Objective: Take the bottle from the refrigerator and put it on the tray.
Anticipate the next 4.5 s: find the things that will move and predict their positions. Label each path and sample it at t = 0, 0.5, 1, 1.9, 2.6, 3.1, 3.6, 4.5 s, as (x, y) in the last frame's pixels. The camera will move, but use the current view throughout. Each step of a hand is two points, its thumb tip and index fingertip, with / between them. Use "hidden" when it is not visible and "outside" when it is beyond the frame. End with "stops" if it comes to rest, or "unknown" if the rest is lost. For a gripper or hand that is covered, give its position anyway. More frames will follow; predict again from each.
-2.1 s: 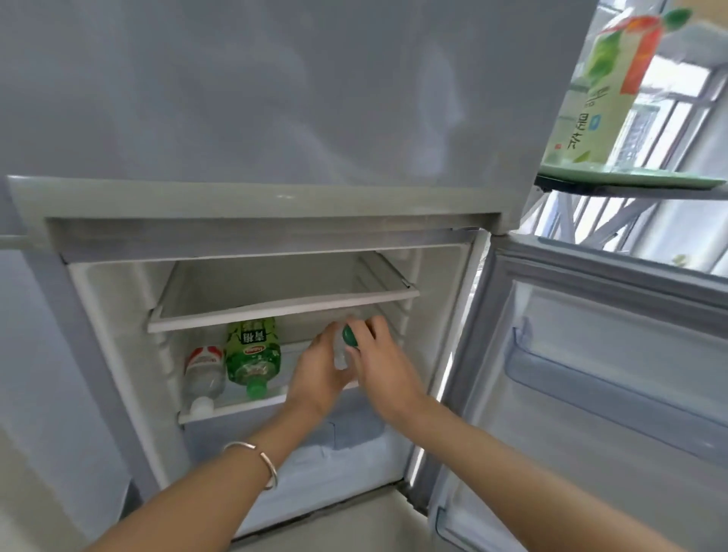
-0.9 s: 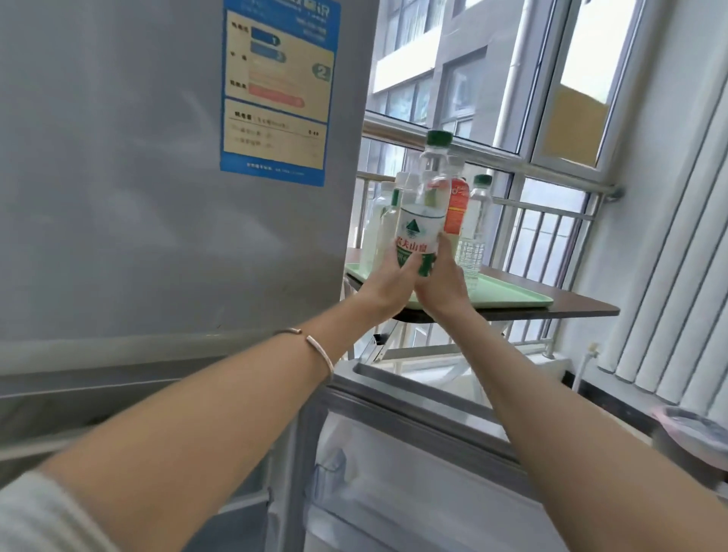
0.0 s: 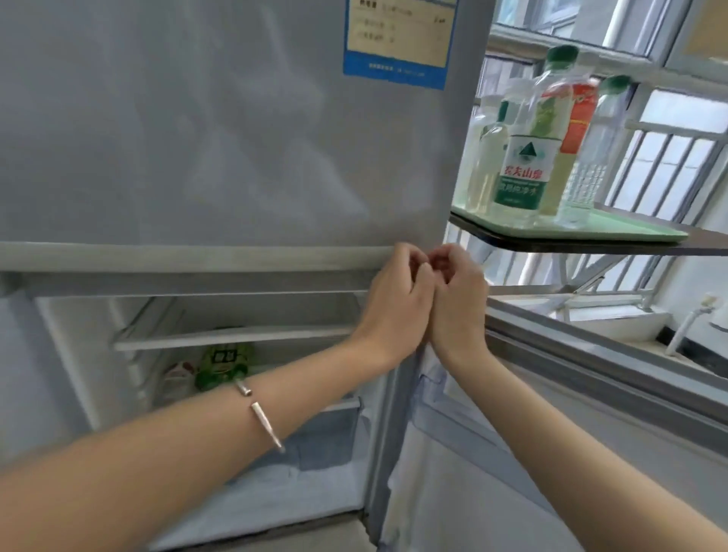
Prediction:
large green plum tea bottle: (224, 364) (219, 365) (221, 368) (262, 435) (626, 148) (596, 156) (581, 162) (576, 162)
left hand: (425, 263)/(431, 267) (236, 405)/(210, 385) (214, 398)/(203, 397) (297, 348)/(260, 369) (628, 145)/(578, 152) (592, 196)/(581, 157) (574, 216)/(576, 188) (276, 386)/(291, 357)
right hand: (433, 271)/(419, 262) (287, 435)/(289, 390) (288, 434)/(283, 386) (260, 448)/(294, 395) (669, 123)/(677, 116) (619, 155)/(607, 143) (595, 181)/(588, 164) (302, 355)/(277, 346)

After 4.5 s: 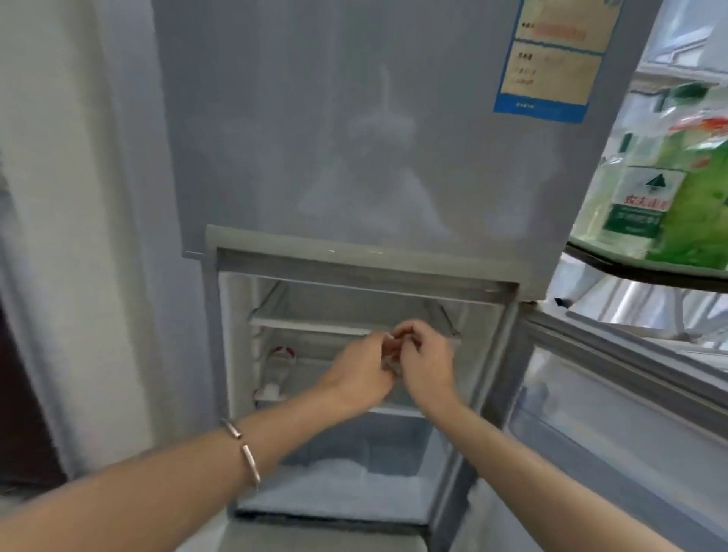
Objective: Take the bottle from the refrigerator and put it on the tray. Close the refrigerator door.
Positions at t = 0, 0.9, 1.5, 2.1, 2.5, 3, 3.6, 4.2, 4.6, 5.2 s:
clear water bottle with white cap and red-white label: (278, 370) (283, 364) (355, 393) (693, 255) outside outside outside outside stops
gray lower refrigerator door: (614, 467) (614, 467) (614, 467) (614, 467) (614, 467) (614, 467) (614, 467) outside outside outside
left hand: (388, 372)/(399, 350) (291, 383)/(277, 348) (392, 324)/(383, 316) outside outside outside outside (645, 392)/(666, 358) (681, 392)/(678, 353) (657, 402)/(639, 386)
right hand: (409, 349)/(390, 338) (338, 411)/(340, 383) (339, 425)/(343, 391) (659, 313)/(669, 284) outside outside outside (682, 403)/(659, 362) (690, 393)/(708, 352) (719, 519)/(671, 438)

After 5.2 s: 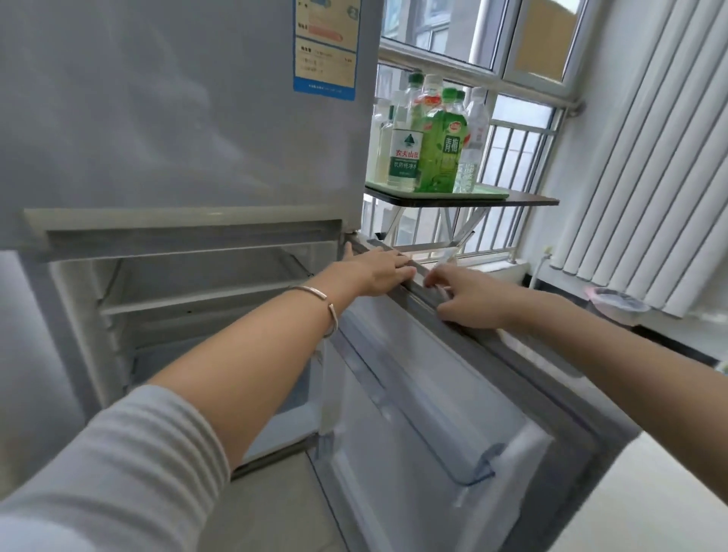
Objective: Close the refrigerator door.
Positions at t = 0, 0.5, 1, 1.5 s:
gray lower refrigerator door: (449, 427) (293, 426) (244, 394) (249, 374)
left hand: (416, 268)/(413, 266) (330, 292)/(338, 285) (145, 252)/(158, 261) (59, 327)/(81, 272)
right hand: (439, 308)/(423, 283) (295, 317)/(302, 335) (145, 361)/(164, 305) (143, 349)/(164, 322)

